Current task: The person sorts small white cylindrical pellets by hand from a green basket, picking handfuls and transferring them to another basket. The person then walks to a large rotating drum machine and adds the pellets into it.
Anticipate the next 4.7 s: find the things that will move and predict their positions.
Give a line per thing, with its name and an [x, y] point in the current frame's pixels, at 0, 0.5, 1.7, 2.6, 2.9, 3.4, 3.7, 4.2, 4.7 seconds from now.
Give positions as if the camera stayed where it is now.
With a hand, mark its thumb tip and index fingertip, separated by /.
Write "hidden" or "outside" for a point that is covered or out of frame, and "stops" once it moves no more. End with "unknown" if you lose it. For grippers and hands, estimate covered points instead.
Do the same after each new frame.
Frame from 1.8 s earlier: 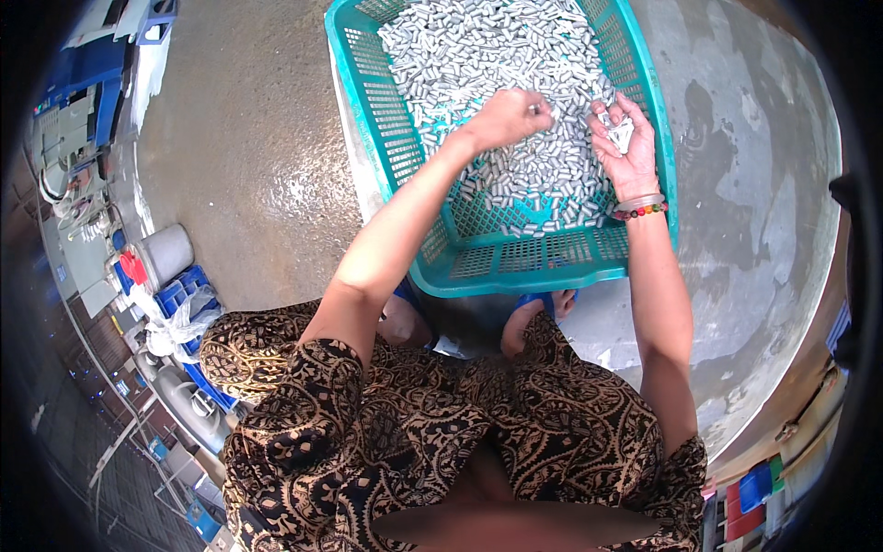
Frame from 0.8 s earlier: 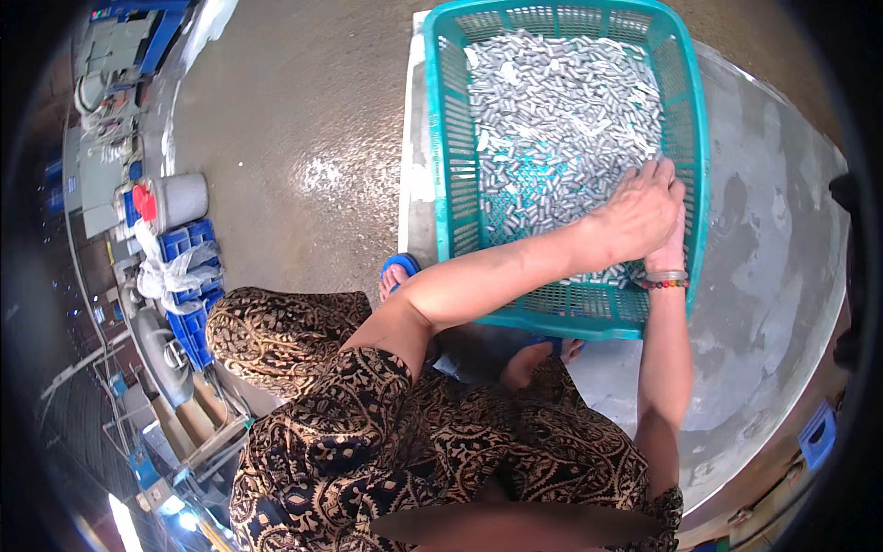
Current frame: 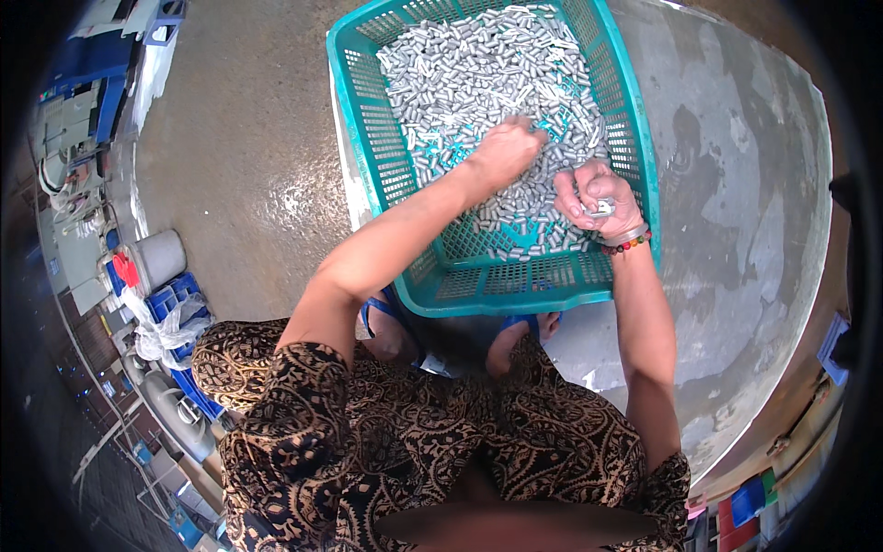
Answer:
handful of flat silvery oblong pieces: [600, 208] [596, 168] [596, 159] [538, 243] [535, 244] [533, 240] [535, 250] [536, 241] [529, 244]
left hand: [529, 144]/[533, 140] [484, 87]/[484, 89] [490, 120]/[479, 114] [574, 140]/[580, 132] [519, 127]/[520, 121] [517, 117]/[534, 102] [598, 134]/[593, 118] [591, 121]/[591, 121] [605, 144]/[592, 142]
right hand: [599, 184]/[601, 204] [596, 133]/[597, 154] [602, 128]/[594, 148] [508, 235]/[518, 254] [507, 234]/[520, 249] [508, 230]/[521, 244] [506, 245]/[516, 258] [508, 231]/[523, 244] [499, 234]/[511, 246]

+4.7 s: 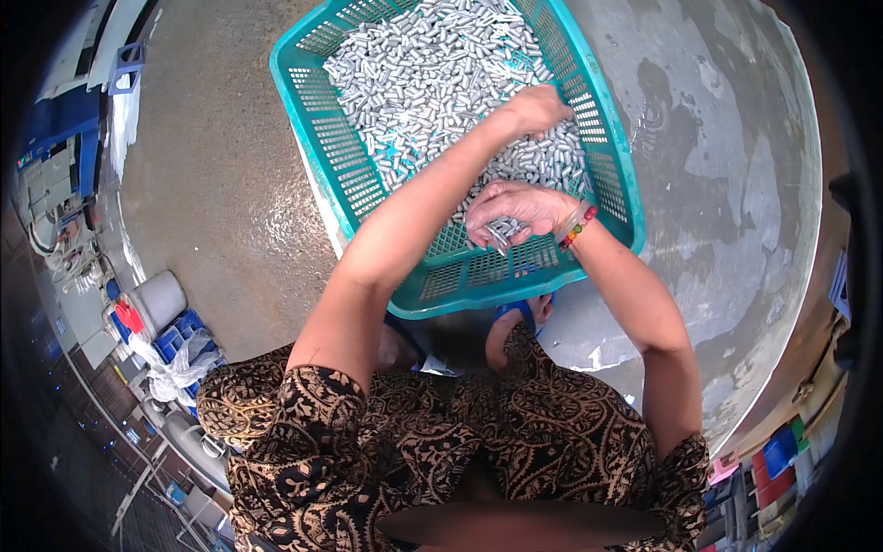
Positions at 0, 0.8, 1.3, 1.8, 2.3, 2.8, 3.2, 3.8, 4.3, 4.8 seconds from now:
handful of flat silvery oblong pieces: [502, 230] [509, 166] [519, 175] [513, 189] [540, 153] [562, 158] [553, 139] stops
left hand: [569, 113]/[556, 113] [511, 78]/[514, 79] [545, 107]/[548, 90] [497, 65]/[502, 57] [469, 84]/[458, 81] [554, 130]/[547, 110] [467, 125]/[468, 112] [402, 138]/[396, 139] [441, 172]/[436, 168] [537, 172]/[538, 144]
right hand: [468, 226]/[483, 236] [499, 134]/[492, 153] [499, 146]/[499, 166] [486, 163]/[498, 187] [530, 118]/[532, 139] [553, 106]/[536, 112] [542, 109]/[536, 124] [539, 108]/[537, 126] [540, 108]/[538, 124] [534, 120]/[516, 122]

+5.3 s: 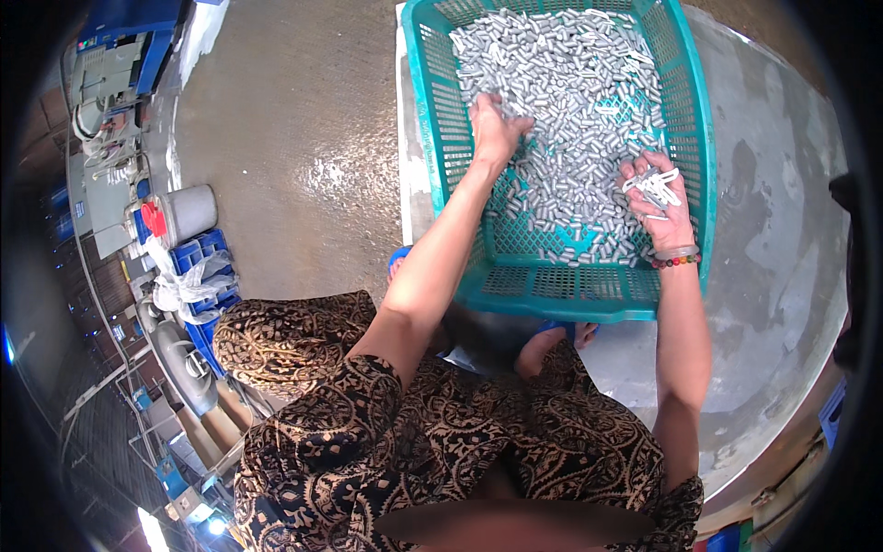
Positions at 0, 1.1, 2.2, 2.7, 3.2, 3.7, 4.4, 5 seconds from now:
handful of flat silvery oblong pieces: [655, 188] [665, 185] [753, 227] [754, 228] [757, 232] [761, 237] [727, 216] [732, 224]
left hand: [530, 122]/[501, 96] [549, 148]/[570, 134] [603, 147]/[603, 147] [643, 169]/[644, 163] [638, 157]/[621, 146] [649, 144]/[648, 128] [527, 143]/[522, 132] [553, 81]/[566, 82]
right hand: [651, 152]/[646, 169] [666, 150]/[657, 168] [767, 181]/[755, 204] [768, 183]/[757, 207] [771, 188]/[761, 211] [774, 193]/[767, 217] [735, 167]/[726, 193] [741, 175]/[733, 200]

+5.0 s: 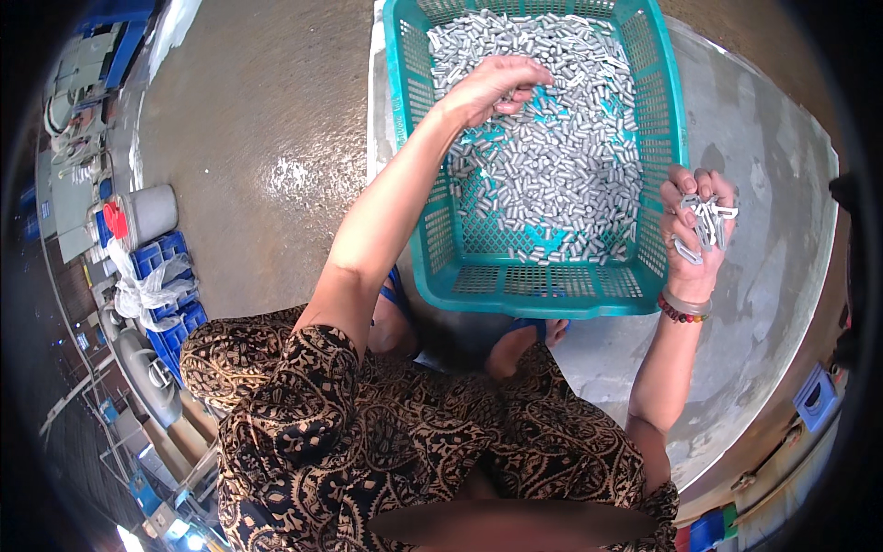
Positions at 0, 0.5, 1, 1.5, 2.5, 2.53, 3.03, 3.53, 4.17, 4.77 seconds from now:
small handful of flat silvery oblong pieces: hidden [537, 119] hidden hidden [499, 68] [479, 65] hidden hidden hidden hidden
left hand: [531, 83]/[543, 84] [547, 102]/[558, 109] [565, 125]/[565, 126] [576, 163]/[552, 160] [521, 46]/[535, 67] [495, 38]/[513, 63] [475, 113]/[468, 107] [477, 101]/[481, 106] [489, 122]/[491, 116] [498, 115]/[490, 105]
right hand: [716, 176]/[707, 200] [726, 181]/[716, 205] [729, 186]/[718, 209] [725, 184]/[713, 207] [732, 186]/[722, 207] [731, 185]/[722, 206] [721, 177]/[712, 200] [720, 180]/[711, 201] stops

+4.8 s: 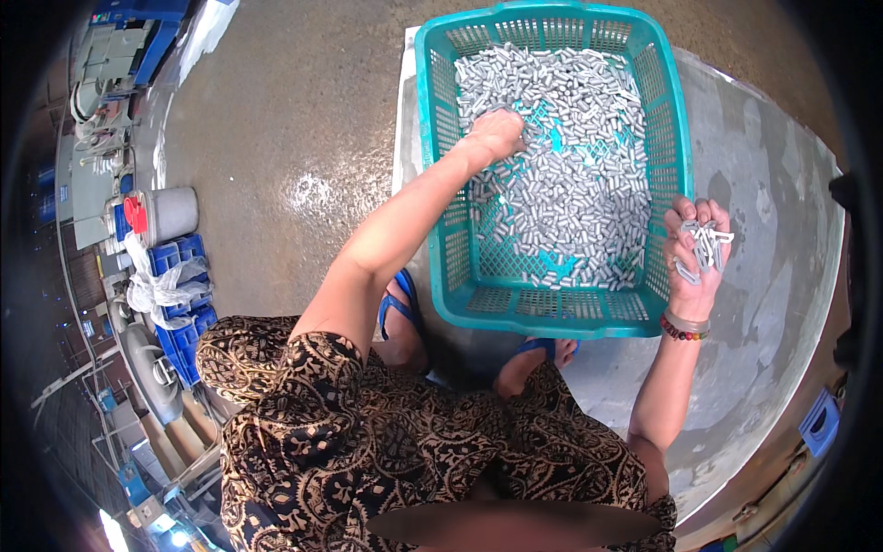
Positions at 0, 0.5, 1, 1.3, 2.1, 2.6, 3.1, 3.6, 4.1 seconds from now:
handful of flat silvery oblong pieces: [705, 246] [706, 249] [708, 251] [708, 243] [712, 252] [705, 249] [670, 225] [679, 201] [682, 220]
small handful of flat silvery oblong pieces: hidden hidden hidden [510, 119] hidden hidden hidden hidden [560, 113]
left hand: [518, 145]/[511, 135] [540, 106]/[536, 100] [531, 142]/[520, 140] [513, 103]/[531, 109] [589, 95]/[574, 102] [610, 106]/[595, 90] [577, 119]/[572, 110] [573, 135]/[560, 125] [568, 124]/[555, 129]
right hand: [715, 205]/[704, 223] [718, 210]/[707, 228] [718, 213]/[708, 232] [717, 204]/[707, 221] [723, 213]/[713, 233] [717, 209]/[706, 229] [674, 181]/[668, 210] [682, 156]/[677, 187] [690, 178]/[683, 209]

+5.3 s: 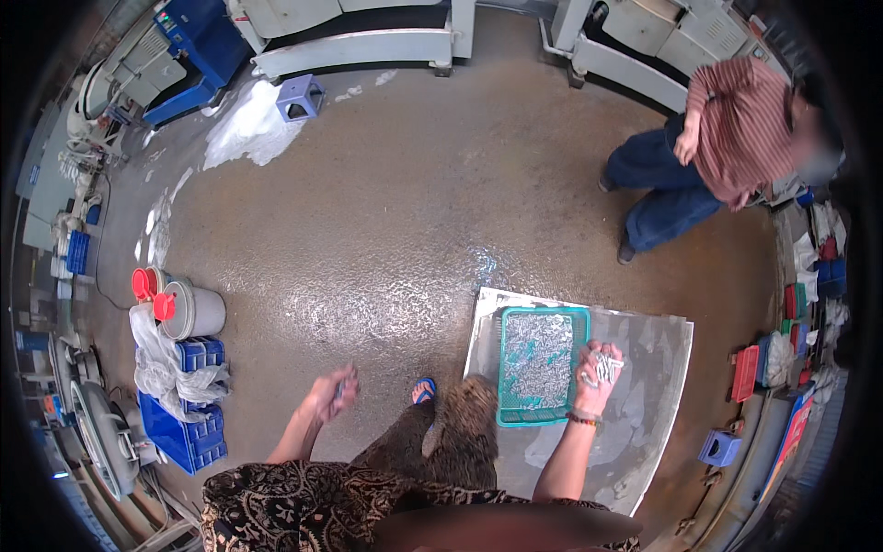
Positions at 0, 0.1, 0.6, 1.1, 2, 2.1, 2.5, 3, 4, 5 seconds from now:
handful of flat silvery oblong pieces: [606, 367] [610, 345] [612, 179] [650, 87] [698, 44] [700, 28] outside hidden hidden hidden
small handful of flat silvery oblong pieces: [339, 389] [341, 349] [333, 93] outside outside outside outside hidden hidden hidden
left hand: [352, 370]/[352, 377] [352, 327]/[351, 335] [345, 74]/[343, 80] outside outside outside outside outside [674, 55]/[681, 67] [499, 306]/[495, 321]
right hand: [616, 349]/[609, 355] [619, 325]/[612, 331] [620, 160]/[613, 165] [655, 77]/[650, 76] [702, 42]/[698, 39] [704, 26]/[701, 23] outside outside [552, 35]/[550, 47] [284, 225]/[276, 231]

